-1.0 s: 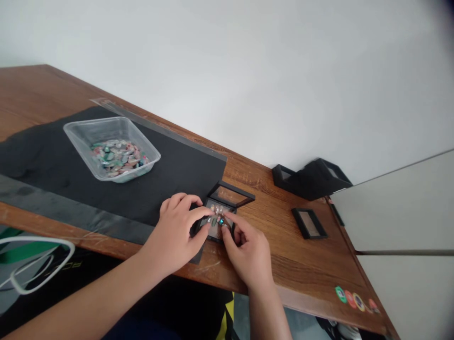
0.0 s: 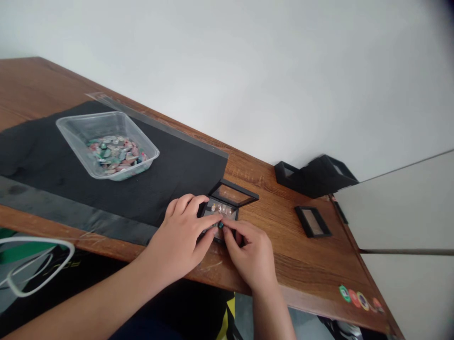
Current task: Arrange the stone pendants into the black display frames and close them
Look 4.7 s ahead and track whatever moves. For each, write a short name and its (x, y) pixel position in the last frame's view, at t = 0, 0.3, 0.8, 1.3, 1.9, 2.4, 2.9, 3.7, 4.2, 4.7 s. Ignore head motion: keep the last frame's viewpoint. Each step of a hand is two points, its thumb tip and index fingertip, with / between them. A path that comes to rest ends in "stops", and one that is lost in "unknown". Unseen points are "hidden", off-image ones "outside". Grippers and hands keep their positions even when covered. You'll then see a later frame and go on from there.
left hand: (210, 225)/(221, 217) (211, 226)/(219, 212) (216, 227)/(215, 200) (210, 226)/(217, 209) (210, 221)/(214, 215) (208, 219)/(214, 214) (201, 220)/(205, 218) (202, 219)/(203, 223) (202, 221)/(203, 219) (203, 221)/(203, 218)
right hand: (227, 228)/(219, 223) (227, 228)/(222, 218) (228, 227)/(224, 209) (228, 228)/(221, 215) (227, 228)/(218, 220) (226, 228)/(220, 218) (227, 228)/(224, 219) (235, 222)/(234, 221) (236, 225)/(230, 224) (238, 229)/(233, 218)

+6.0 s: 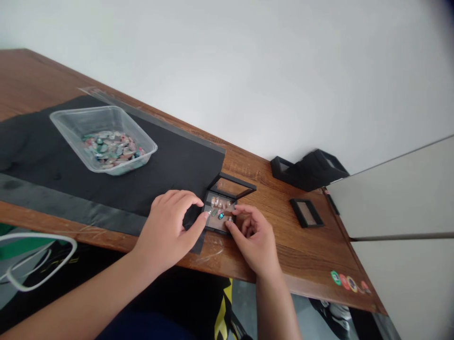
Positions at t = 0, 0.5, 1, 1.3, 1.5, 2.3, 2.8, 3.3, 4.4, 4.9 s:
left hand: (202, 211)/(201, 208) (206, 217)/(214, 200) (207, 218)/(214, 200) (207, 219)/(212, 202) (206, 216)/(209, 202) (206, 216)/(209, 206) (207, 216)/(208, 202) (207, 216)/(207, 198) (208, 217)/(208, 203) (208, 219)/(212, 209)
right hand: (230, 222)/(233, 210) (230, 219)/(229, 213) (227, 216)/(227, 222) (227, 211)/(229, 219) (229, 211)/(229, 217) (227, 218)/(221, 214) (226, 215)/(229, 227) (225, 212)/(227, 220) (247, 206)/(251, 196) (233, 220)/(225, 210)

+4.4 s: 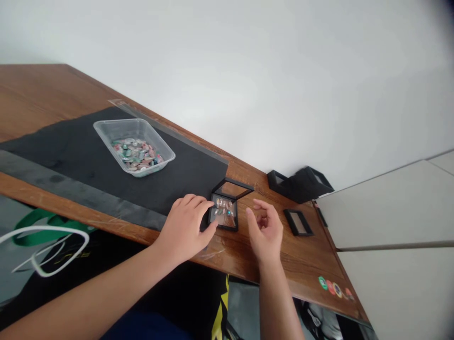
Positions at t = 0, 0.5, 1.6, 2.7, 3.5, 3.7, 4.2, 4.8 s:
black hinged display frame: (227, 204) (227, 204) (227, 204) (226, 208) (225, 216) stops
left hand: (214, 219)/(214, 206) (214, 220)/(217, 213) (211, 216)/(217, 204) (214, 228)/(211, 182) (213, 228)/(213, 194) (213, 228)/(214, 198) (213, 228)/(215, 199) (215, 232)/(218, 203)
right hand: (248, 212)/(251, 203) (235, 222)/(229, 214) (245, 216)/(251, 201) (283, 197)/(255, 194) (269, 208)/(247, 211) (232, 215)/(231, 219) (221, 228)/(229, 195) (219, 231)/(226, 198)

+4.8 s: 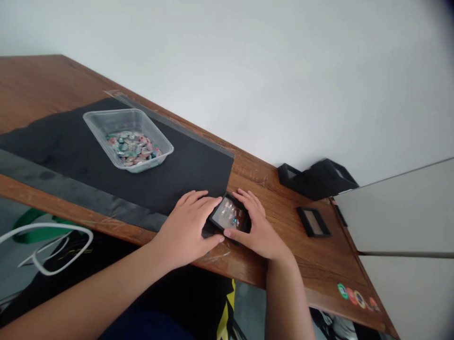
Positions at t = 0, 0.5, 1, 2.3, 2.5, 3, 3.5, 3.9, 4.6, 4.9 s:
black hinged display frame: (228, 215) (235, 211) (232, 208) (226, 227) (225, 228) (222, 229) (221, 230) (220, 229) (224, 218) (219, 219)
shiny teal stone pendant: (235, 222) (239, 215) (240, 212) (231, 230) (230, 231) (226, 233) (224, 234) (223, 233) (223, 228) (223, 227)
left hand: (219, 232)/(222, 201) (218, 228)/(219, 198) (225, 230)/(220, 194) (221, 224)/(218, 198) (221, 223)/(217, 195) (221, 222)/(222, 195) (219, 221)/(221, 196) (218, 220)/(222, 196) (228, 216)/(226, 191) (222, 193)/(237, 208)
right hand: (224, 232)/(232, 194) (234, 232)/(246, 188) (232, 231)/(242, 186) (236, 212)/(240, 201) (234, 213)/(236, 202) (231, 215)/(227, 207) (231, 219)/(229, 205) (231, 220)/(230, 205) (233, 216)/(221, 233) (232, 228)/(219, 234)

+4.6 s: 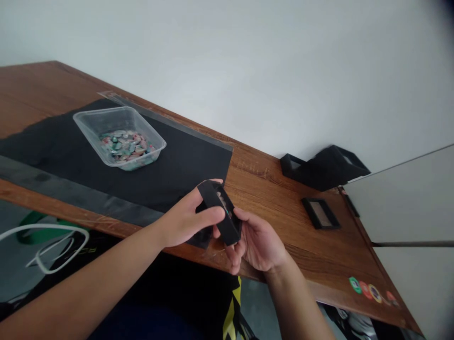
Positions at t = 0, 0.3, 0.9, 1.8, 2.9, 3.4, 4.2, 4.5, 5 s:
black hinged display frame: (221, 212) (215, 213) (213, 200) (211, 222) (210, 218) (213, 228) (213, 224) (214, 229) (213, 228)
left hand: (221, 209)/(223, 184) (213, 185)/(234, 201) (218, 184)/(226, 192) (203, 246)/(208, 196) (203, 250)/(199, 188) (202, 253)/(209, 196) stops
right hand: (231, 210)/(218, 228) (228, 222)/(216, 228) (225, 233)/(218, 217) (204, 251)/(223, 193) (223, 219)/(231, 193) (224, 215)/(232, 203) (222, 218)/(232, 201) (221, 222)/(232, 201) (211, 218)/(217, 200)

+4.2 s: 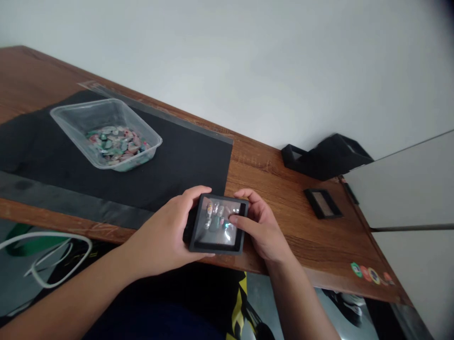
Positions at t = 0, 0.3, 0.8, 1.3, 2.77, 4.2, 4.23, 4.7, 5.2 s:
left hand: (211, 249)/(208, 191) (212, 252)/(211, 194) (211, 253)/(210, 193) (209, 250)/(212, 197) (208, 246)/(204, 191) (222, 251)/(222, 215) (222, 251)/(222, 215) (217, 243)/(221, 215) (137, 129)/(129, 117)
right hand: (229, 218)/(237, 198) (228, 222)/(238, 199) (218, 219)/(222, 199) (226, 211)/(224, 202) (214, 273)/(232, 195) unknown

